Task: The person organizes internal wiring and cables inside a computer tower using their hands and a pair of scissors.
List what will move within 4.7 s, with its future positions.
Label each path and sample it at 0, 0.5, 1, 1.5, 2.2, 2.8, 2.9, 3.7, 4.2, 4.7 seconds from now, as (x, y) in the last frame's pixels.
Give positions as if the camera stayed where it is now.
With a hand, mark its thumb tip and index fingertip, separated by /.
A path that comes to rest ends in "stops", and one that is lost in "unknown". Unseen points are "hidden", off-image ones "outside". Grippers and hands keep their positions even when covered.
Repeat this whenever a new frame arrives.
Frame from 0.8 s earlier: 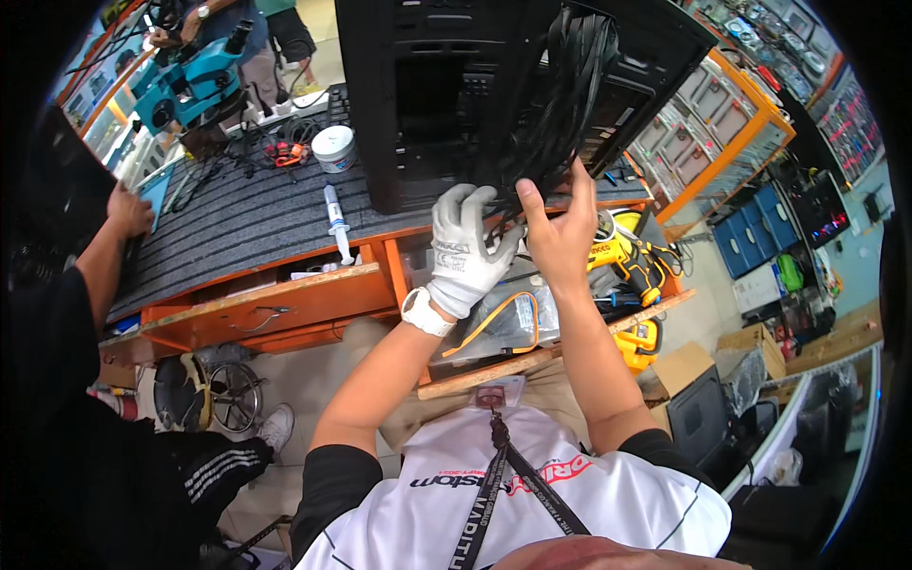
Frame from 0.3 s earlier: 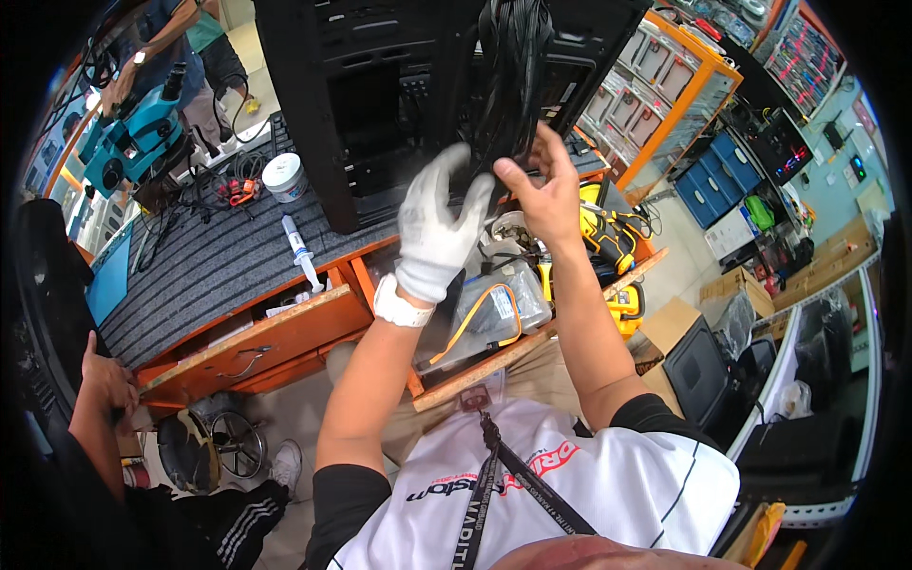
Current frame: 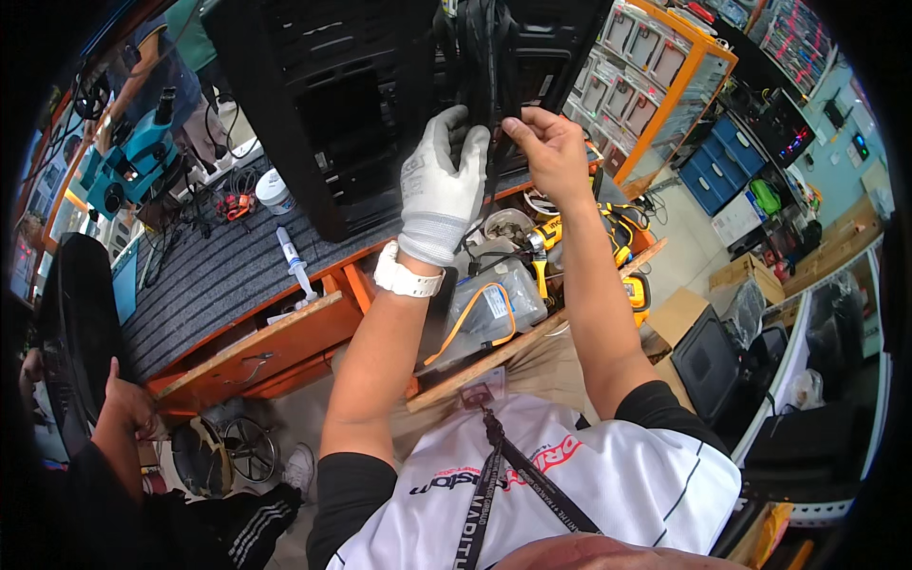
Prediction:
bundle of black power cables: (487, 93) (463, 107) (465, 136) (460, 142) (452, 170) (445, 190) (443, 196) (525, 205) (484, 192) (527, 190)
left hand: (488, 137)/(465, 115) (474, 144)/(432, 158) (483, 119)/(377, 90) (470, 108)/(381, 88) (477, 113)/(376, 92) (416, 125)/(343, 103) (399, 180)/(359, 170) (532, 282)/(538, 267) (464, 295)/(465, 272) (561, 240)/(568, 228)
right hand: (504, 124)/(503, 121) (490, 125)/(487, 119) (480, 151)/(482, 135) (485, 146)/(481, 130) (467, 153)/(479, 145) (482, 220)/(489, 204) (479, 241)/(486, 220) (650, 233)/(627, 246) (720, 264)/(689, 242) (553, 317)/(539, 304)

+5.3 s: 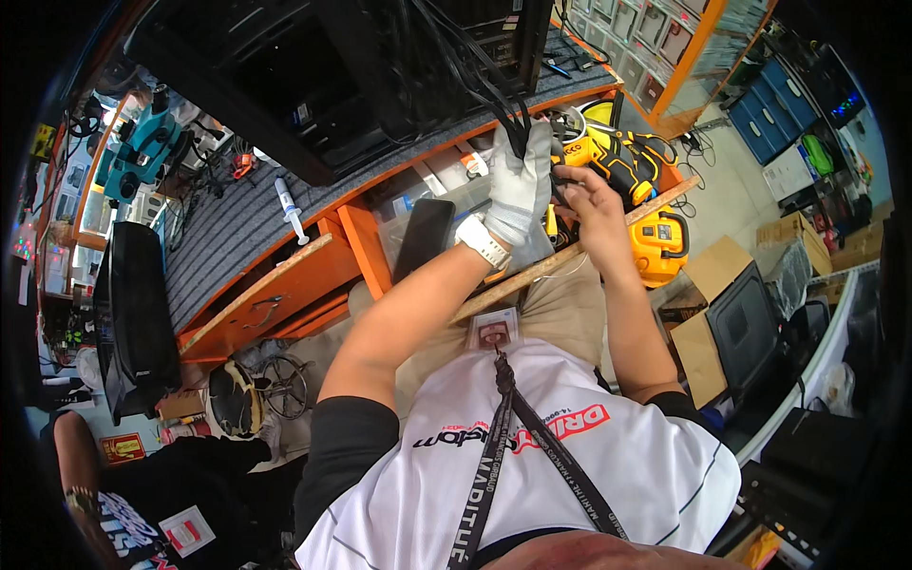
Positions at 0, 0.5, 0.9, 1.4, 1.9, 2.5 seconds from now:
bundle of black power cables: (506, 114) (510, 103) (505, 99) (479, 70) (437, 59) (483, 66)
left hand: (538, 133)/(547, 137) (559, 127)/(565, 125) (566, 117)/(558, 114) (538, 125)/(546, 68) (525, 79)/(506, 68) (493, 189)/(485, 151)
right hand: (564, 185)/(555, 168) (567, 180)/(559, 162) (534, 172)/(530, 152) (567, 118)/(580, 106) (609, 62)/(646, 33) (518, 4)/outside

